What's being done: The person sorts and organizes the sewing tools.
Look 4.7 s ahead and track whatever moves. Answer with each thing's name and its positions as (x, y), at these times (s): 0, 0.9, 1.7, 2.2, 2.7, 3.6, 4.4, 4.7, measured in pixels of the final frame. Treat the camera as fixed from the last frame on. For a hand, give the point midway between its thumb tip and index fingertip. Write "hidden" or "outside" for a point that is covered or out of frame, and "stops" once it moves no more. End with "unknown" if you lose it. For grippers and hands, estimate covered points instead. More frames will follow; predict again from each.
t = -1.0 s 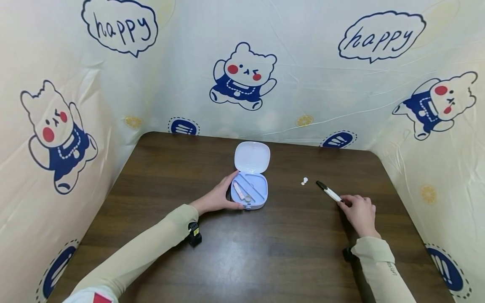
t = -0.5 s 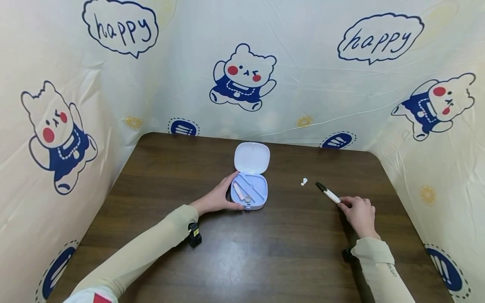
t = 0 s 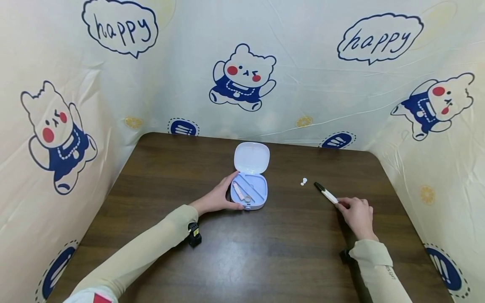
white thread snips with black cap: (327, 193) (316, 190) (308, 189) (300, 188) (290, 187) (271, 185) (256, 186) (253, 187)
right hand: (331, 203) (321, 200) (312, 200) (305, 198) (295, 197) (275, 194) (260, 195) (256, 195)

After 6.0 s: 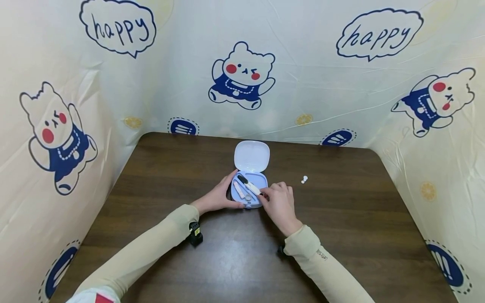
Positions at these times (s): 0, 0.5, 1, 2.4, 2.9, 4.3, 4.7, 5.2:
right hand: (252, 194) (252, 195) (252, 196) (259, 195) (276, 191) (301, 180) stops

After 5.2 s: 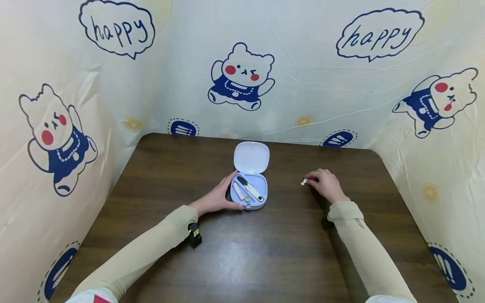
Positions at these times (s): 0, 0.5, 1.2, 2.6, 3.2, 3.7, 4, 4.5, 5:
small oblong white piece: (305, 180) (305, 182) (306, 186) (295, 186) (284, 184) (275, 181) (270, 179) (263, 177) (261, 176)
right hand: (300, 181) (301, 184) (302, 187) (292, 186) (280, 184) (271, 181) (266, 179) (259, 178) (256, 178)

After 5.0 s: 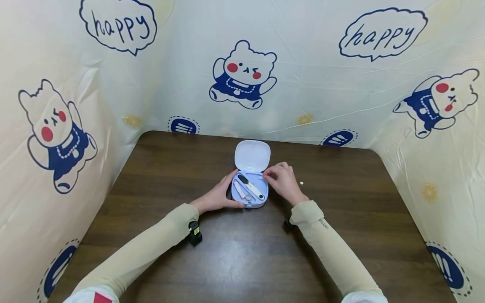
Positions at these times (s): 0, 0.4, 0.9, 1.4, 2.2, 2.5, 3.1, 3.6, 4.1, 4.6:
right hand: (257, 177) (255, 177) (254, 177) (253, 178) (258, 178) (266, 178) (279, 180) (292, 181) (296, 182) (296, 183)

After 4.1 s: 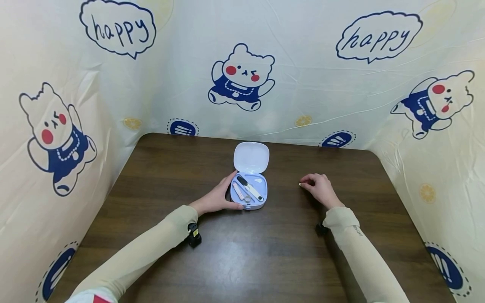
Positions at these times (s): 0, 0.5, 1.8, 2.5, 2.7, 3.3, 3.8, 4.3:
small round white piece: (300, 184) (301, 184) (301, 185) (295, 185) (292, 185) (279, 183) (267, 183) (261, 185)
right hand: (295, 183) (295, 184) (297, 184) (290, 185) (287, 184) (274, 183) (261, 183) (255, 185)

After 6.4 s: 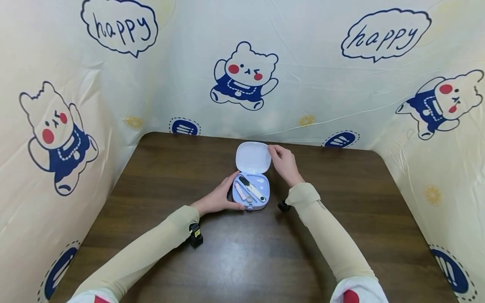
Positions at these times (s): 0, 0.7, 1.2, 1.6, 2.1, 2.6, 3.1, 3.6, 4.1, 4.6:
right hand: (261, 147) (261, 149) (261, 151) (261, 154) (260, 160) (260, 167) (259, 175) (258, 182) (256, 188) (255, 191)

